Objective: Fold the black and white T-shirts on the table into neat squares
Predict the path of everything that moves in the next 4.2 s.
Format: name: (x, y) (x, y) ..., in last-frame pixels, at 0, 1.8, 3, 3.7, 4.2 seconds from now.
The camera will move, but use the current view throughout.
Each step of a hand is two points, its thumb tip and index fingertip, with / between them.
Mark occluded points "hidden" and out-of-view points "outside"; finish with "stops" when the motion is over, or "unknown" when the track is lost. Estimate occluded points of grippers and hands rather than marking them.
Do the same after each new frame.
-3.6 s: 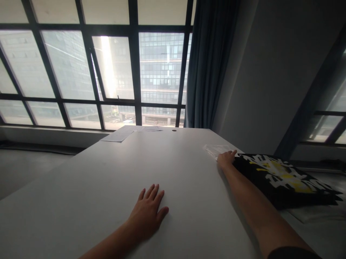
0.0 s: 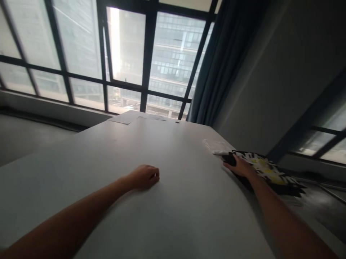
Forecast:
black T-shirt with yellow and white print: (264, 171) (149, 164) (146, 170) (153, 167) (157, 170)
left hand: (159, 178)/(158, 181) (136, 142)/(135, 139) (132, 168)/(139, 161) (133, 166)/(137, 163) (105, 146)/(110, 137)
right hand: (228, 165)/(235, 156) (155, 147)/(156, 144) (166, 158)/(160, 149) (178, 152)/(177, 142) unknown

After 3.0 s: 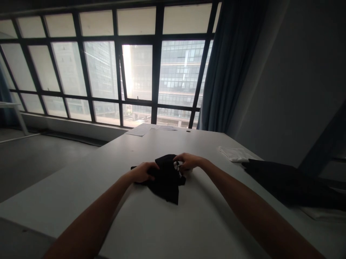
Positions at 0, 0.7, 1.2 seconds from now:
black T-shirt with yellow and white print: (163, 177) (170, 173) (172, 176)
left hand: (150, 176)/(156, 170) (152, 173)/(155, 171) (126, 156)/(130, 148)
right hand: (181, 166)/(174, 157) (192, 159)/(191, 150) unknown

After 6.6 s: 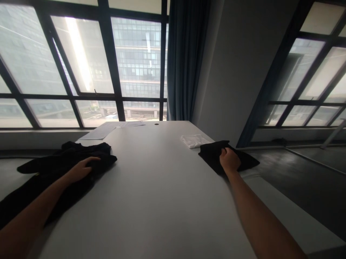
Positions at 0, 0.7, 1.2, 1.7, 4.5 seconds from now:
black T-shirt with yellow and white print: (62, 176) outside outside hidden hidden
plain black T-shirt: (227, 157) (153, 169) (121, 147) (73, 173) (90, 188)
large white T-shirt: (249, 174) (249, 174) (249, 174) (249, 174) (154, 179)
left hand: (92, 169)/(100, 162) (118, 172)/(120, 170) (74, 140)/(80, 130) (60, 187)/(66, 172) (128, 166)/(130, 166)
right hand: (223, 150)/(223, 149) (157, 140)/(158, 148) (145, 107)/(145, 103) (157, 169)/(156, 161) (188, 160)/(186, 157)

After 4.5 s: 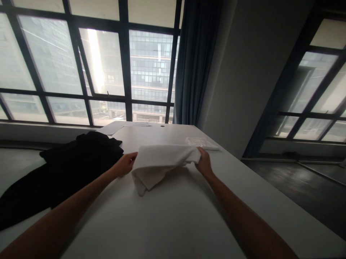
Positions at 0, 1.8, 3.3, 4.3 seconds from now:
thin white T-shirt: (202, 143) (202, 143) (161, 166) (161, 175)
large white T-shirt: (162, 162) (81, 156) (69, 168) (69, 168)
left hand: (137, 156)/(138, 157) (77, 166)/(77, 156) (152, 172)/(150, 169) (156, 171)/(155, 162)
right hand: (193, 155)/(191, 153) (164, 146)/(164, 143) (174, 162)/(175, 166) (172, 157)/(172, 158)

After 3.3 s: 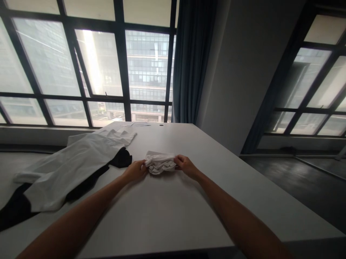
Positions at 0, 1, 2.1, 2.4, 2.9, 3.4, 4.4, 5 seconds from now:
thin white T-shirt: (161, 163) (161, 171) (168, 154) (159, 168) (106, 122) (100, 138) (153, 164) (176, 172)
left hand: (152, 168)/(151, 166) (156, 167)/(155, 159) (142, 168)/(145, 162) (132, 163)/(136, 159) (79, 136)/(79, 125) (89, 147)/(85, 142) (145, 168)/(151, 161) (161, 181)/(167, 175)
right hand: (172, 158)/(174, 162) (171, 153)/(171, 154) (193, 157)/(194, 151) (183, 169)/(182, 165) (133, 140)/(132, 128) (174, 167)/(172, 162) (166, 165)/(164, 164) (197, 155)/(193, 153)

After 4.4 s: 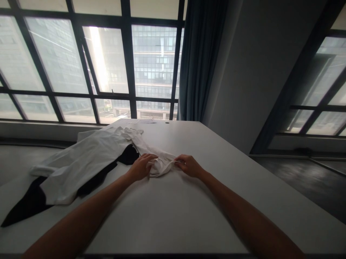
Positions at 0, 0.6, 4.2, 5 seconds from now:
thin white T-shirt: (161, 162) (183, 172) (179, 167) (173, 155)
left hand: (152, 166)/(159, 159) (170, 181)/(176, 174) (157, 136)/(155, 132) (153, 148)/(153, 146)
right hand: (175, 164)/(172, 163) (206, 155)/(202, 153) (212, 147)/(215, 141) (202, 151)/(202, 149)

